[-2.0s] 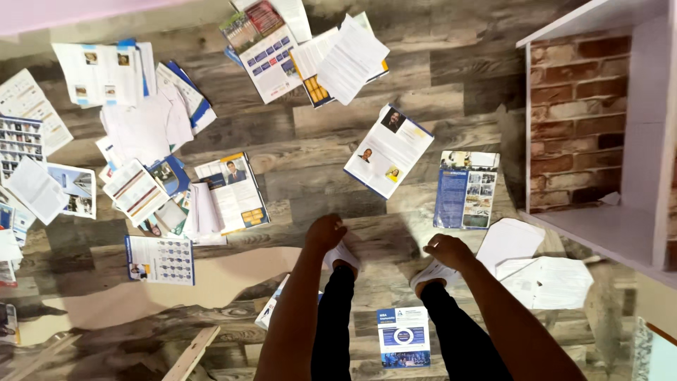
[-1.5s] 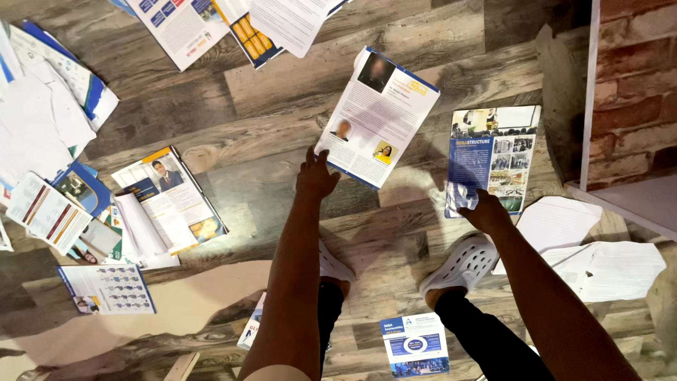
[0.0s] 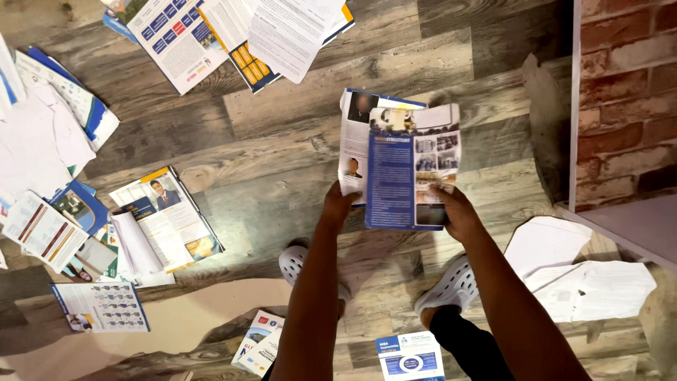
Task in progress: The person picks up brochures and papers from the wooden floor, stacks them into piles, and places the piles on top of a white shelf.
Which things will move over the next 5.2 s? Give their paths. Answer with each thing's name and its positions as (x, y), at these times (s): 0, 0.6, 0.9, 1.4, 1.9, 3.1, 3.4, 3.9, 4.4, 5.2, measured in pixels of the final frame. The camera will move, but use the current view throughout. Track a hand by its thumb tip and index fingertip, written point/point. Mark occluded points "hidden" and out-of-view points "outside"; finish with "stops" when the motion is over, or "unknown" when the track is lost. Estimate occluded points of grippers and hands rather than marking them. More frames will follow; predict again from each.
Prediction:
white brochure with portraits: (358, 143) (225, 347) hidden hidden hidden hidden hidden hidden hidden hidden
blue infrastructure brochure: (413, 167) (374, 242) (315, 281) outside outside outside outside (145, 78) (175, 53) (178, 68)
white sheets with yellow and navy brochure: (280, 32) (280, 32) (280, 32) (280, 32) (280, 32) (280, 32) (280, 32) (280, 32) (280, 32) outside
left hand: (357, 194)/(355, 181) (333, 225)/(347, 220) (287, 248)/(292, 245) (203, 352)/(203, 326) (220, 346)/(198, 299) (24, 272)/(13, 238) (99, 236)/(93, 211) (232, 133)/(213, 125) (239, 100)/(223, 93) (237, 112)/(220, 103)
right hand: (433, 187)/(429, 183) (423, 248)/(434, 220) (417, 271)/(422, 237) (354, 335)/(347, 307) (356, 267)/(351, 226) (174, 187)/(170, 140) (203, 129)/(194, 100) (286, 17)/(308, 29) outside outside

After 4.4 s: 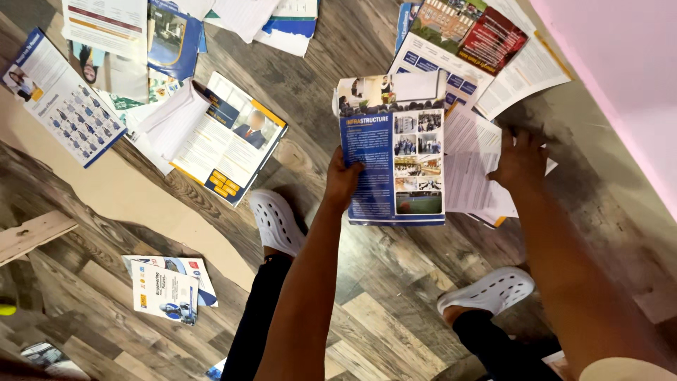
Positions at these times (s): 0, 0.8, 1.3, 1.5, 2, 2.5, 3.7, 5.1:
blue infrastructure brochure: (392, 148) (375, 142) (354, 121) (338, 103) (326, 110) (324, 106) hidden hidden
white sheets with yellow and navy brochure: (481, 164) (530, 145) (452, 108) (415, 112) (372, 136) (368, 133) hidden hidden
brochure with campus photo and red panel: (453, 55) (453, 55) (453, 55) (453, 55) (453, 55) (472, 62) (372, 127) (369, 138)
white text brochure with yellow edge: (526, 72) (526, 72) (526, 72) (526, 72) (526, 72) (526, 72) (526, 72) (532, 85)
left hand: (363, 164)/(360, 147) (348, 158)/(347, 141) (345, 137)/(344, 118) (343, 129)/(347, 115) (342, 149)/(338, 132) (340, 147)/(333, 136) (343, 150)/(337, 144) (335, 145)/(333, 148)
right hand: (485, 177)/(508, 124) (529, 174)/(540, 157) (468, 138)/(474, 127) (430, 135)/(439, 118) (445, 110)/(469, 104) (467, 105)/(499, 106) (409, 142)/(413, 145) (549, 105)/(553, 97)

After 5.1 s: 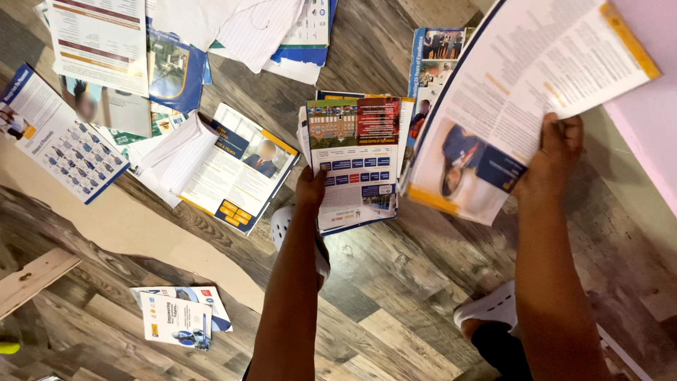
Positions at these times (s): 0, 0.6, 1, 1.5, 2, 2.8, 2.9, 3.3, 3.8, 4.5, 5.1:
white text brochure with yellow edge: (518, 101) (353, 162) (353, 166) (345, 168) (258, 197) hidden hidden hidden hidden hidden hidden
blue photo collage brochure: (436, 66) (436, 66) (457, 83) (466, 92) (304, 280) hidden hidden hidden hidden hidden hidden
left hand: (322, 166)/(321, 167) (325, 178)/(322, 170) (326, 181)/(321, 175) (325, 189)/(321, 180) (321, 250)/(321, 237) (60, 326)/(85, 286) outside/(17, 334) outside outside outside unknown
right hand: (537, 119)/(540, 110) (433, 137)/(458, 121) (463, 130)/(490, 124) (476, 173)/(478, 171) (366, 269)/(380, 287) (332, 347)/(334, 353) (398, 337)/(376, 327) outside outside outside unknown

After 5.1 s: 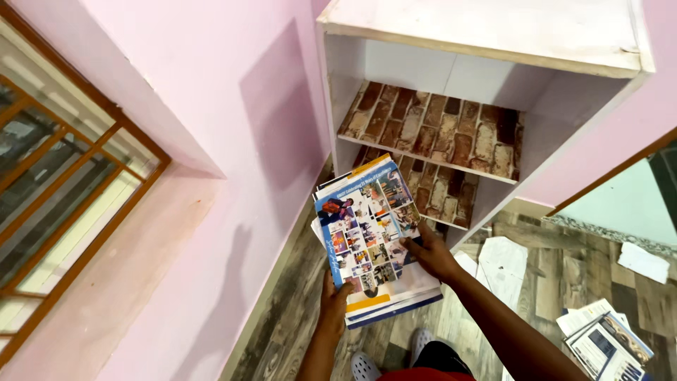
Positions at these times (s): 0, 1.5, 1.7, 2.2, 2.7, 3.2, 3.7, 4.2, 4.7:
blue photo collage brochure: (372, 239) (448, 136) (443, 139) (429, 135) (430, 54) outside outside stops
left hand: (352, 283)/(341, 263) (409, 134)/(399, 121) (406, 137)/(394, 124) (396, 132)/(395, 133) (377, 49)/(376, 46) outside outside outside outside
right hand: (403, 240)/(405, 226) (468, 153)/(467, 154) (463, 155)/(462, 156) (455, 157)/(455, 164) (455, 94)/(460, 105) outside outside outside outside

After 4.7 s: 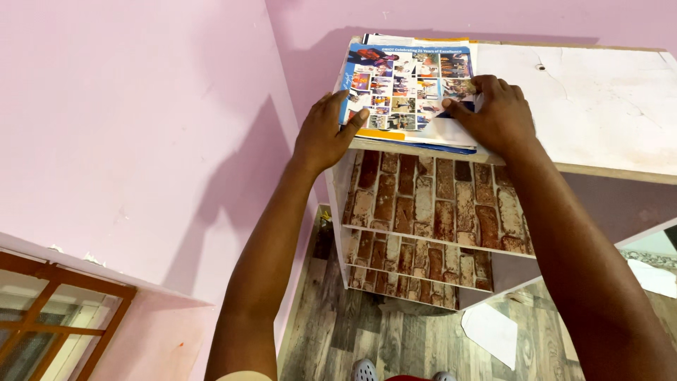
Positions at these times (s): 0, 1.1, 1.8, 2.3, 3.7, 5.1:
blue photo collage brochure: (407, 92) (409, 93) (420, 98) (429, 112) hidden hidden
left hand: (366, 112)/(343, 91) (374, 109)/(352, 83) (384, 119)/(361, 87) (465, 180)/(447, 145) (505, 257)/(477, 209) outside
right hand: (445, 105)/(480, 84) (448, 109)/(473, 94) (461, 114)/(482, 102) (481, 120)/(499, 112) outside outside

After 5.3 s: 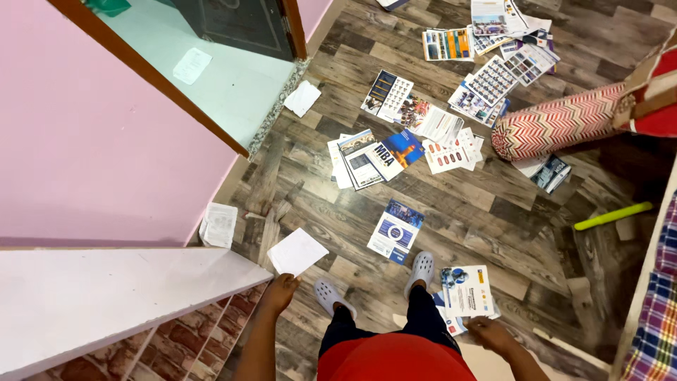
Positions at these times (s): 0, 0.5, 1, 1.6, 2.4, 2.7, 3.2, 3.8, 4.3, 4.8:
blue and white flyer with circle diagram: (396, 232) (396, 232) (396, 232) (396, 232) (396, 232) (396, 232) (396, 232) (345, 171) (315, 165) (316, 163)
bunch of brochures with MBA cover: (373, 159) (373, 159) (373, 159) (373, 159) (373, 159) (373, 159) (373, 159) (373, 159) (373, 159) (356, 101)
left hand: (302, 278)/(292, 275) (327, 269)/(319, 275) (325, 236)/(320, 244) (312, 221)/(315, 234) (331, 176)/(331, 184) (349, 174)/(349, 182) (353, 189)/(352, 195) (347, 184)/(342, 194) (322, 176)/(318, 175) (319, 177)/(315, 176)
right hand: (459, 319)/(464, 324) (463, 193)/(470, 194) (392, 164)/(395, 161) (364, 105)/(372, 105) (351, 133)/(356, 131) (355, 149)/(354, 146) (362, 154)/(351, 149) (352, 157)/(353, 157) (334, 139)/(336, 129) (354, 128)/(349, 119)

